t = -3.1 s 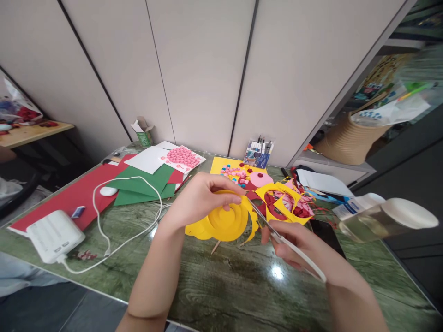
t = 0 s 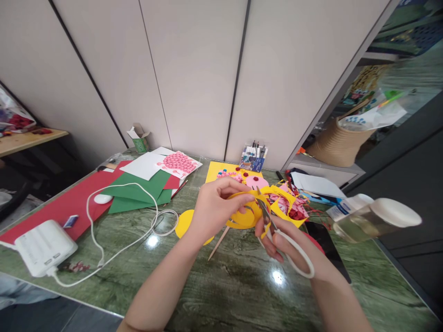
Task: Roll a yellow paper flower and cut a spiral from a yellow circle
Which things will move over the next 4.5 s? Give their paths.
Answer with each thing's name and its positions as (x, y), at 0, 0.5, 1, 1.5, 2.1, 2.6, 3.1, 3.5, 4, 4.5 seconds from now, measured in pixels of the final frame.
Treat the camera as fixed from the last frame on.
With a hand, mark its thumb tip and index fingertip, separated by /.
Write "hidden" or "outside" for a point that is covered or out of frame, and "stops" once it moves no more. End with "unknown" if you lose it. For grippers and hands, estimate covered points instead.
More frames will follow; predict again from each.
yellow paper spiral: (244, 212) (243, 214) (237, 219) (229, 222) (218, 228) (213, 235) (211, 238) (210, 239) (220, 228) (238, 219)
white-handled scissors: (278, 233) (278, 233) (277, 236) (277, 238) (277, 245) (278, 250) (277, 254) (277, 255) (277, 246) (278, 237)
left hand: (255, 197)/(248, 195) (252, 198)/(248, 194) (249, 199)/(247, 196) (242, 201)/(242, 199) (235, 213)/(239, 213) (231, 219)/(238, 222) (236, 226)/(240, 229) (232, 230)/(240, 235) (237, 214)/(241, 212) (251, 198)/(243, 194)
right hand: (273, 234)/(259, 237) (274, 239)/(263, 243) (272, 242)/(265, 247) (268, 246)/(265, 249) (268, 259)/(275, 263) (268, 266)/(278, 267) (268, 272)/(273, 269) (267, 272)/(274, 271) (269, 259)/(267, 251) (281, 244)/(265, 230)

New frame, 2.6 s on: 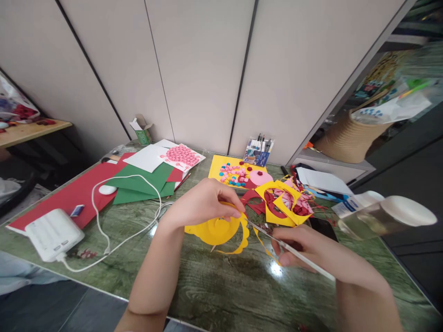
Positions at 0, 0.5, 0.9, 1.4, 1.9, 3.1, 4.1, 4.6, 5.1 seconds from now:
yellow paper spiral: (217, 228) (216, 231) (214, 232) (225, 222) (244, 212) (247, 209) (235, 215) (233, 215) (220, 222)
white-handled scissors: (283, 245) (283, 249) (282, 250) (283, 241) (285, 232) (289, 229) (288, 234) (287, 234) (284, 244)
left hand: (236, 213)/(244, 216) (241, 220)/(245, 223) (237, 223)/(245, 229) (243, 208)/(246, 206) (258, 191)/(250, 188) (255, 189)/(252, 180) (251, 193)/(249, 190) (247, 195)/(248, 192) (241, 209)/(244, 206)
right hand: (273, 260)/(282, 262) (273, 266)/(278, 263) (272, 266)/(278, 265) (276, 254)/(272, 245) (290, 240)/(271, 225) (289, 232)/(280, 221) (286, 241)/(277, 230) (286, 241)/(276, 232) (278, 253)/(274, 243)

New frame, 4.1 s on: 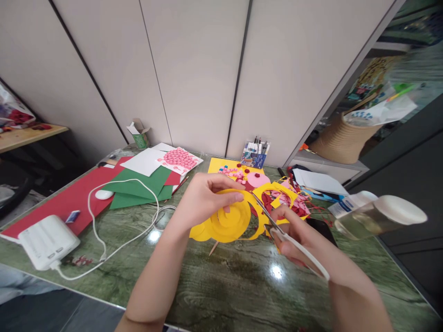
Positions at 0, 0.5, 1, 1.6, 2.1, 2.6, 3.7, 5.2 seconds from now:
yellow paper spiral: (230, 218) (229, 218) (216, 225) (208, 233) (207, 234) (208, 232) (245, 214) (231, 218)
white-handled scissors: (283, 235) (282, 236) (279, 246) (279, 252) (279, 253) (278, 250) (283, 232) (282, 235)
left hand: (246, 196)/(245, 193) (243, 198)/(243, 195) (237, 211)/(239, 209) (233, 221)/(237, 221) (232, 223)/(236, 223) (231, 220)/(236, 221) (258, 196)/(252, 192) (245, 195)/(244, 190)
right hand: (281, 242)/(273, 232) (281, 242)/(272, 233) (274, 255)/(270, 245) (268, 265)/(273, 255) (270, 265)/(272, 254) (267, 263)/(269, 249) (284, 236)/(269, 226) (280, 242)/(269, 226)

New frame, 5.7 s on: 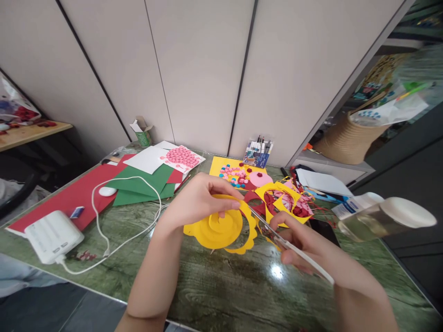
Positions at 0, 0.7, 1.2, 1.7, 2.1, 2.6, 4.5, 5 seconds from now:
yellow paper spiral: (220, 224) (215, 229) (209, 235) (207, 237) (212, 231) (238, 214) (245, 202) (255, 203)
white-handled scissors: (284, 243) (282, 248) (281, 257) (279, 259) (281, 250) (287, 237) (399, 269) (297, 228)
left hand: (242, 205)/(243, 203) (239, 216)/(243, 214) (234, 228)/(240, 230) (231, 231)/(237, 236) (238, 220)/(241, 220) (255, 196)/(247, 192) (252, 185)/(246, 182) (253, 180)/(244, 177)
right hand: (278, 254)/(275, 238) (274, 262)/(270, 245) (272, 271)/(269, 256) (271, 269)/(269, 258) (271, 269)/(271, 247) (290, 248)/(271, 227) (365, 242)/(318, 245) (296, 230)/(276, 222)

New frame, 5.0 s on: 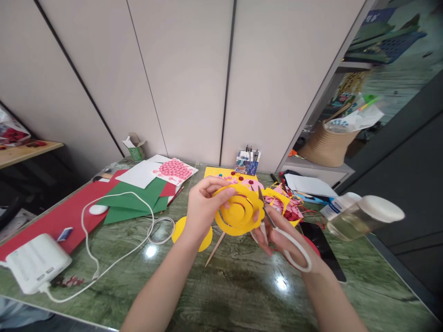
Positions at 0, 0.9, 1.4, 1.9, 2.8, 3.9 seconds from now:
yellow paper spiral: (237, 210) (235, 213) (234, 214) (229, 218) (230, 217) (215, 234)
white-handled scissors: (276, 231) (268, 234) (270, 233) (266, 233) (271, 232) (271, 245)
left hand: (234, 190)/(228, 187) (240, 197)/(239, 193) (238, 198)/(237, 193) (235, 197)/(233, 196) (230, 196)/(230, 188) (228, 209)/(229, 207)
right hand: (274, 233)/(258, 227) (256, 233)/(250, 235) (258, 231)/(254, 235) (255, 233)/(256, 238) (260, 235)/(259, 238) (260, 255)/(257, 252)

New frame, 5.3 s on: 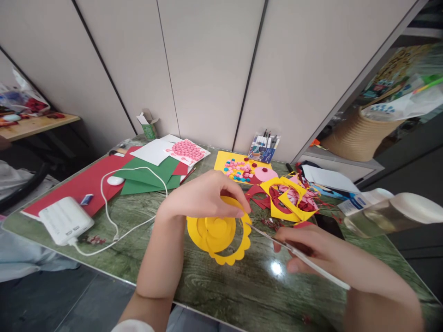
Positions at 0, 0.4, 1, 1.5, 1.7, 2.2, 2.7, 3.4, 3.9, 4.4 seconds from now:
yellow paper spiral: (215, 229) (215, 229) (253, 205) (263, 214) (265, 216) (275, 221) (268, 223) (249, 222) (252, 231) (239, 237)
white-handled scissors: (291, 249) (290, 249) (306, 241) (312, 248) (325, 256) (333, 260) (330, 260) (317, 254) (320, 259) (314, 266)
left hand: (241, 212)/(251, 215) (240, 212)/(250, 215) (263, 184)/(262, 178) (275, 188)/(273, 179) (278, 187)/(275, 180) (286, 193)/(282, 183) (280, 194)/(277, 178) (262, 192)/(262, 184) (270, 203)/(271, 195) (262, 214)/(266, 211)
right hand: (281, 265)/(280, 259) (281, 263)/(281, 258) (309, 252)/(275, 242) (308, 250)/(291, 253) (314, 255)/(293, 254) (317, 264)/(299, 259) (315, 268)/(297, 261) (304, 267)/(301, 267) (309, 272)/(293, 264) (304, 285)/(304, 279)

